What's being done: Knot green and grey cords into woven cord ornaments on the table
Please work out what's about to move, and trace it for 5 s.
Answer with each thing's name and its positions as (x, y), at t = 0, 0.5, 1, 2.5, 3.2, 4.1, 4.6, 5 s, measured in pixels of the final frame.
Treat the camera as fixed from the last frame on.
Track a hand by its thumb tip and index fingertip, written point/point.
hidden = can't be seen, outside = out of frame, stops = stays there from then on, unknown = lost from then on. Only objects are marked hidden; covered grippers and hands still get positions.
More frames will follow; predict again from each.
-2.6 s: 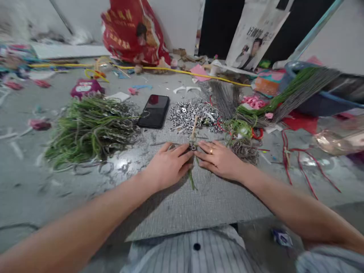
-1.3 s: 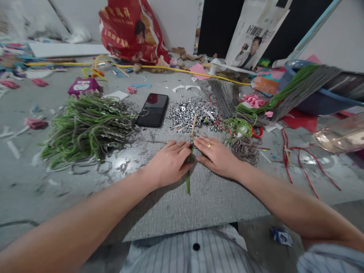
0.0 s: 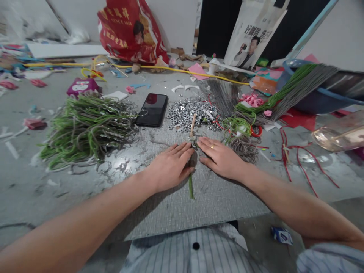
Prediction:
left hand: (191, 167)/(193, 152) (191, 167)/(192, 154) (191, 167)/(192, 152) (187, 171)/(191, 155) (187, 175)/(190, 150) (184, 176)/(190, 156) (185, 147)/(184, 144) (181, 152)/(181, 153)
right hand: (200, 158)/(195, 144) (202, 156)/(195, 151) (200, 165)/(197, 158) (200, 167)/(193, 155) (194, 171)/(193, 152) (200, 171)/(197, 163) (197, 146)/(195, 141) (200, 148)/(199, 148)

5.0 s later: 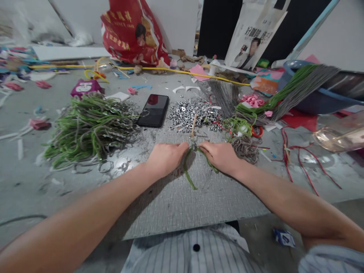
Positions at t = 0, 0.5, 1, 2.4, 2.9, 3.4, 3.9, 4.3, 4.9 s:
left hand: (182, 152)/(182, 154) (183, 154)/(182, 150) (184, 155)/(181, 155) (184, 149)/(174, 146) (189, 167)/(187, 167) (188, 163)/(190, 162) (189, 164)/(190, 162) (188, 163)/(190, 160) (189, 160)/(190, 158)
right hand: (201, 149)/(199, 148) (203, 151)/(201, 150) (200, 151)/(201, 151) (209, 139)/(208, 135) (215, 138)/(211, 135) (214, 137)/(210, 135) (194, 157)/(194, 157) (194, 158)/(193, 153) (195, 155)/(191, 150)

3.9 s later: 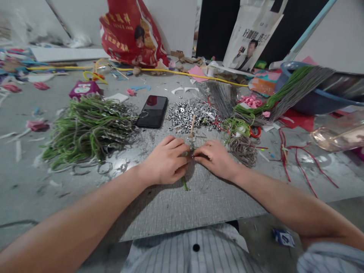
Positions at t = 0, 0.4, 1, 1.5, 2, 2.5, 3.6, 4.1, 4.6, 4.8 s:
left hand: (188, 164)/(189, 162) (187, 163)/(188, 160) (188, 161)/(189, 158) (188, 161)/(188, 158) (188, 161)/(188, 158) (186, 157)/(186, 158) (198, 160)/(191, 161) (200, 165)/(191, 158) (192, 155)/(188, 160) (192, 155)/(189, 160)
right hand: (193, 158)/(193, 158) (192, 158)/(192, 154) (194, 156)/(190, 151) (194, 155)/(190, 150) (194, 156)/(190, 151) (220, 141)/(220, 142) (200, 148)/(204, 151) (202, 147)/(204, 149) (203, 152)/(200, 146) (197, 159)/(188, 154)

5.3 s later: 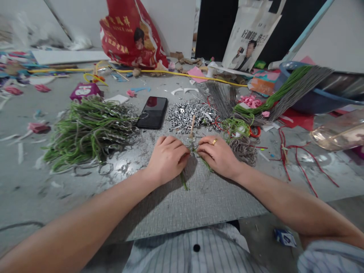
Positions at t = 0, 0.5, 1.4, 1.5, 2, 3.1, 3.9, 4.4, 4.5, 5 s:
left hand: (188, 154)/(185, 156) (187, 155)/(186, 156) (189, 156)/(187, 157) (189, 155)/(187, 157) (186, 155)/(186, 157) (165, 149)/(166, 148) (185, 142)/(182, 148) (181, 151)/(185, 136) (185, 160)/(197, 147) (188, 153)/(191, 157)
right hand: (199, 151)/(197, 154) (197, 153)/(196, 156) (195, 154)/(195, 156) (194, 154)/(194, 156) (193, 157)/(190, 154) (187, 176)/(180, 160) (189, 162)/(191, 157) (192, 155)/(193, 158) (194, 155)/(195, 159) (196, 155)/(197, 151)

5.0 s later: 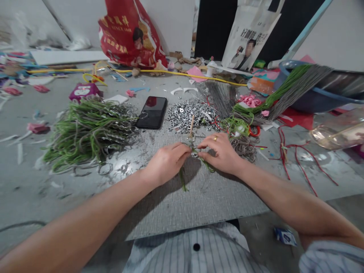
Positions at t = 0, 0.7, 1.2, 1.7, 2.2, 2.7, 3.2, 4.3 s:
right hand: (196, 154)/(197, 151) (192, 157)/(191, 155) (196, 153)/(194, 151) (193, 154)/(193, 155) (191, 157)/(194, 151) (193, 157)/(193, 153) (194, 153)/(195, 154) (208, 149)/(207, 152)

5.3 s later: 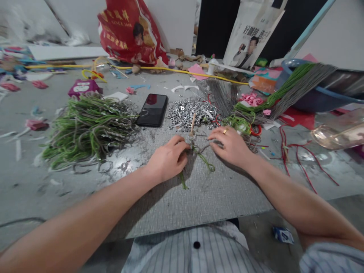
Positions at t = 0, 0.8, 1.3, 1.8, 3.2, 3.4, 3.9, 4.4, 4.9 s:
left hand: (183, 154)/(189, 151) (183, 155)/(189, 152) (191, 157)/(191, 152) (189, 157)/(189, 155) (190, 155)/(190, 153) (190, 155)/(190, 154) (190, 155)/(190, 153) (178, 155)/(186, 156) (174, 166)/(187, 169)
right hand: (210, 142)/(207, 141) (195, 156)/(194, 153) (206, 162)/(200, 163) (198, 153)/(199, 156) (196, 156)/(197, 153) (196, 153)/(198, 156) (197, 166)/(195, 148) (200, 153)/(196, 146) (196, 170)/(195, 170)

